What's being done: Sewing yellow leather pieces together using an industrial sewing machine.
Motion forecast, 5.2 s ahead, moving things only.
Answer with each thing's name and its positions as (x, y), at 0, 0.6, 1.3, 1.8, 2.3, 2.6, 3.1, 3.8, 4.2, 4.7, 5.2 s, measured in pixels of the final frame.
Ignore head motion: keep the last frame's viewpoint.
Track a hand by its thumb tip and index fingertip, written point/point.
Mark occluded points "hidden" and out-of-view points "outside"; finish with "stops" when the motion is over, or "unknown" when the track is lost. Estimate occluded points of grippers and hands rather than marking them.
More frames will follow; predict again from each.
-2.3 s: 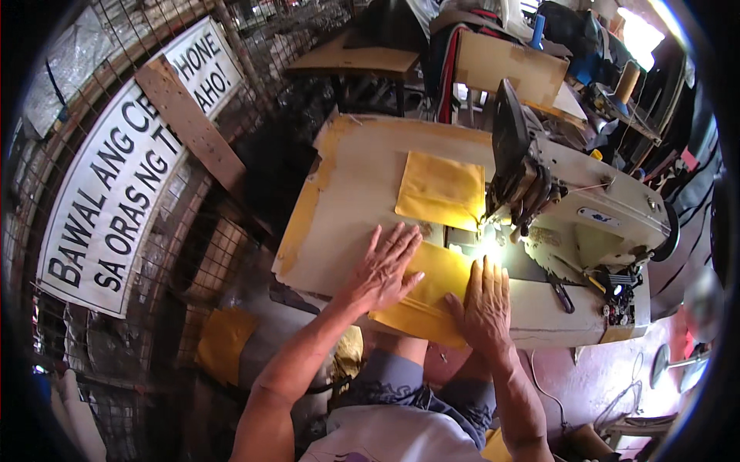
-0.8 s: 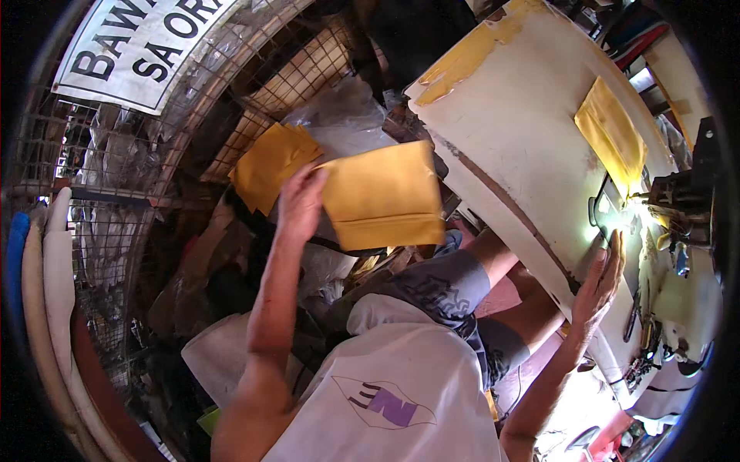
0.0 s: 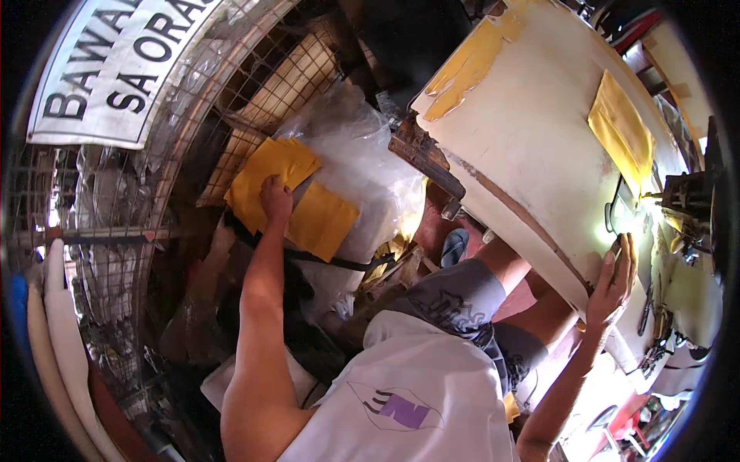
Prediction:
yellow leather piece: (269, 180) (249, 146) (631, 286) (636, 296) hidden (663, 264) (632, 270) (621, 238) (626, 242) (621, 240) (620, 239)
left hand: (286, 189)/(276, 176) (229, 146)/(231, 143) (561, 306)/(586, 279) (619, 245)/(618, 208) (698, 199)/(706, 193) (536, 233)/(573, 249) (512, 257)/(528, 255) (557, 177)/(562, 154) (562, 187)/(571, 169) (558, 185)/(566, 170) (542, 191)/(563, 171)
right hand: (616, 255)/(627, 235) (610, 255)/(625, 238) (613, 313)/(602, 286) (606, 345)/(609, 327) (666, 346)/(684, 320) (584, 328)/(606, 306) (559, 336)/(576, 319) (601, 272)/(612, 256) stops

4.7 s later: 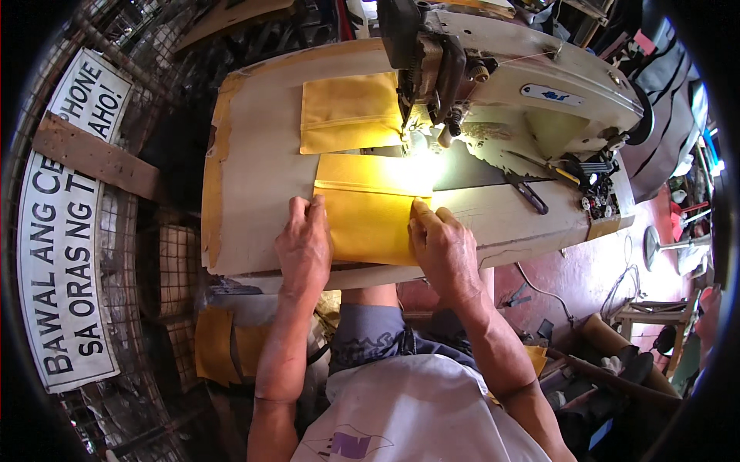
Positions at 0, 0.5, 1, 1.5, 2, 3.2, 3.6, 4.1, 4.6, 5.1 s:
yellow leather piece: (372, 209) (371, 211) (371, 211) (369, 211) (361, 213) (362, 214) (363, 213) (360, 210) (357, 199) (357, 199)
left hand: (322, 215)/(319, 199) (317, 230)/(316, 203) (318, 230)/(317, 204) (316, 229)/(314, 203) (403, 217)/(406, 185) (394, 191)/(395, 184) (401, 198)/(405, 183) (409, 194)/(403, 172) (407, 188)/(401, 162) (405, 207)/(403, 175)
right hand: (416, 222)/(418, 207) (416, 226)/(418, 205) (425, 243)/(423, 204) (421, 239)/(419, 206) (420, 233)/(418, 204) (425, 281)/(421, 249) (422, 283)/(418, 252) (421, 281)/(417, 245) (419, 276)/(420, 238) (419, 277)/(421, 240)

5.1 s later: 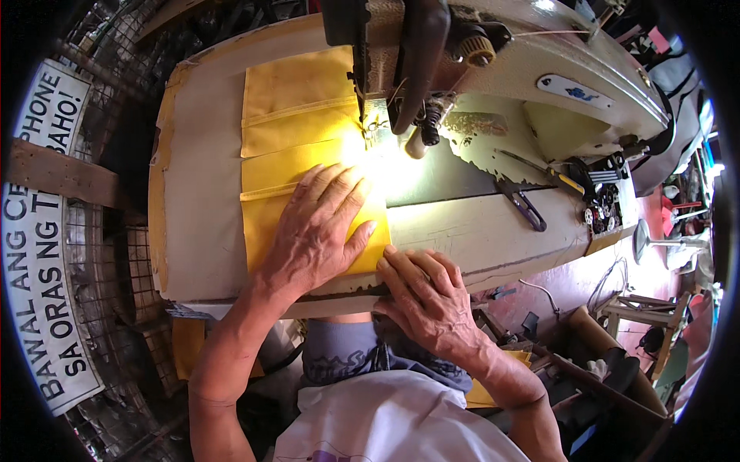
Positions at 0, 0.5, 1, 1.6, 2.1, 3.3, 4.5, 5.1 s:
yellow leather piece: (299, 100) (299, 100) (299, 100) (299, 100) (299, 100) (287, 38) (301, 36) (246, 12)
yellow leather piece: (313, 209) (313, 198) (312, 186) (306, 173) (304, 146) (296, 104) stops
dark thread snips: (521, 203) (521, 203) (521, 203) (521, 203) (521, 203) hidden (350, 40) (420, 99)
left hand: (368, 222)/(366, 182) (367, 211)/(364, 171) (363, 203)/(360, 157) (364, 199)/(363, 167) (358, 174)/(359, 152) (350, 72)/(348, 44) (334, 51)/(351, 32) (229, 15)/(236, 6)
right hand: (385, 305)/(387, 265) (401, 214)/(395, 178) (402, 203)/(394, 174) (394, 256)/(387, 216) (386, 230)/(384, 196) (537, 195)/(530, 170) (372, 57)/(373, 43) (450, 111)/(450, 86)

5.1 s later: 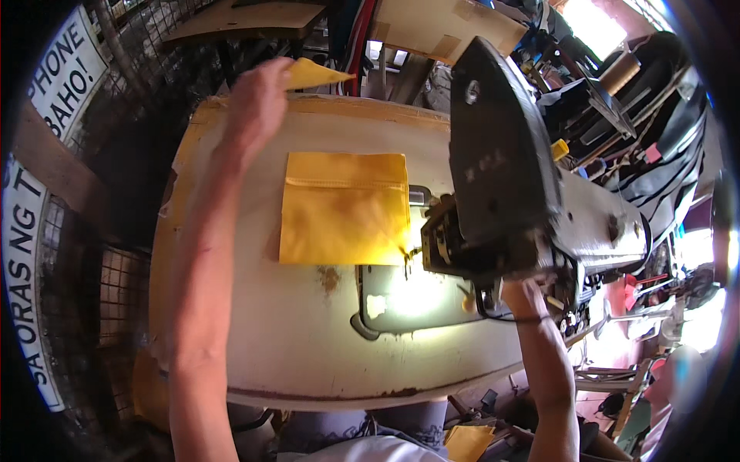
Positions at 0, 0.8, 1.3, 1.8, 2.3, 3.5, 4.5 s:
yellow leather piece: (308, 75) (285, 387) (161, 430) (198, 414) stops
yellow leather piece: (150, 395) (150, 395) (150, 395) (150, 395) (154, 386) (372, 394) (361, 396)
dark thread snips: (460, 234) (510, 330) stops
left hand: (293, 73)/(300, 64) (276, 384)/(304, 365) (184, 423)/(182, 406) (195, 410)/(185, 398) (168, 395)/(166, 392) (348, 327)/(332, 296) (278, 393)/(292, 394)
right hand: (472, 236)/(478, 215) (509, 311)/(513, 293) (518, 297)/(521, 281) (528, 291)/(529, 276) (535, 289)/(538, 275) (412, 391)/(404, 370) (412, 400)/(404, 393)

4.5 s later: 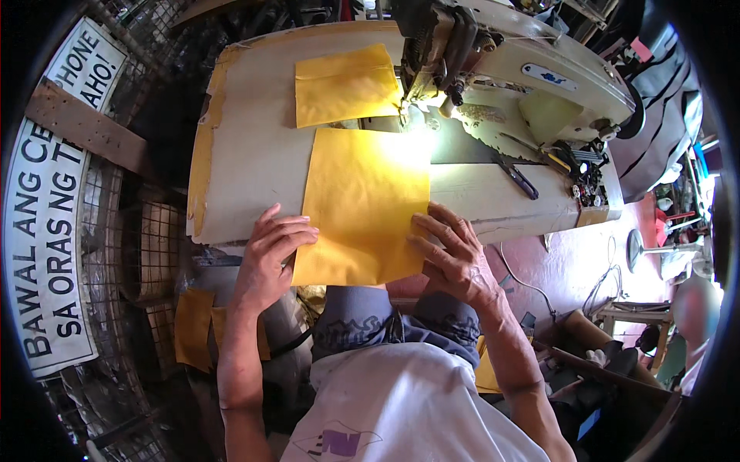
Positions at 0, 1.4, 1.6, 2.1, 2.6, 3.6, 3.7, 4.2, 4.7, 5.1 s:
yellow leather piece: (364, 208) (363, 120) (377, 110) (381, 120) (382, 133) (370, 165) (369, 167) (367, 170) (366, 166) (364, 157)
left hand: (298, 248)/(309, 241) (316, 221)/(302, 227) (313, 220)/(300, 227) (310, 220)/(300, 227) (309, 217)/(299, 216) (396, 186)/(403, 158) (395, 183)/(403, 156) (393, 179)/(405, 150) (395, 173)/(403, 148) (390, 167)/(399, 145)
right hand: (430, 256)/(418, 240) (419, 227)/(431, 233) (413, 230)/(429, 225) (417, 227)/(431, 216) (418, 222)/(427, 194) (416, 222)/(420, 192) (413, 226)/(417, 196) (412, 253)/(416, 211) (413, 247)/(419, 209) (411, 243)/(418, 203)

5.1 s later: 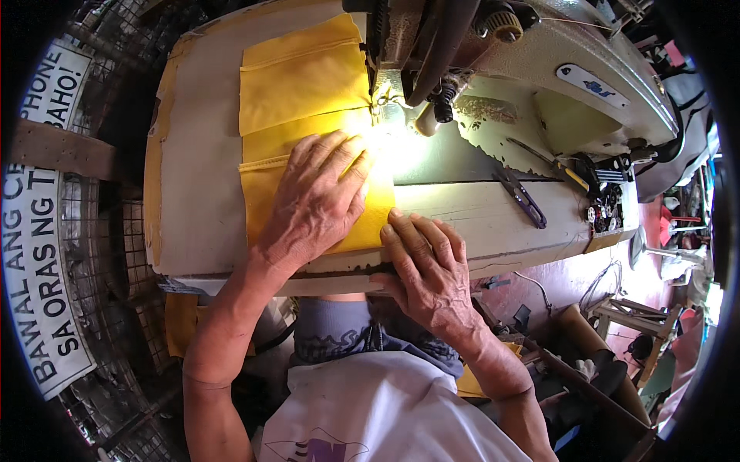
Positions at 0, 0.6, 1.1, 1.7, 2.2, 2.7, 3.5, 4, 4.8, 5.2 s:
yellow leather piece: (304, 76) (304, 76) (304, 76) (304, 76) (304, 76) (304, 76) (293, 21) (290, 20) outside (215, 210)
yellow leather piece: (314, 185) (312, 162) (310, 154) (307, 139) (302, 97) (303, 80) stops
dark thread snips: (521, 198) (521, 198) (521, 198) (521, 198) (521, 198) (521, 198) (433, 77) (372, 22) (541, 189) (529, 181)
left hand: (357, 183)/(369, 155) (356, 169)/(363, 139) (367, 181)/(364, 141) (368, 179)/(369, 147) (358, 131)/(360, 106) (364, 107)/(367, 85) (362, 30)/(352, 15) (361, 31)/(351, 15) (271, 7)/outside (167, 236)/(178, 219)
right hand: (381, 277)/(390, 233) (384, 239)/(393, 186) (391, 241)/(385, 206) (390, 235)/(391, 197) (422, 206)/(431, 161) (570, 188)/(593, 169) (507, 140)/(502, 119) (395, 35)/(390, 23) (530, 184)/(540, 162) (526, 176)/(538, 155)

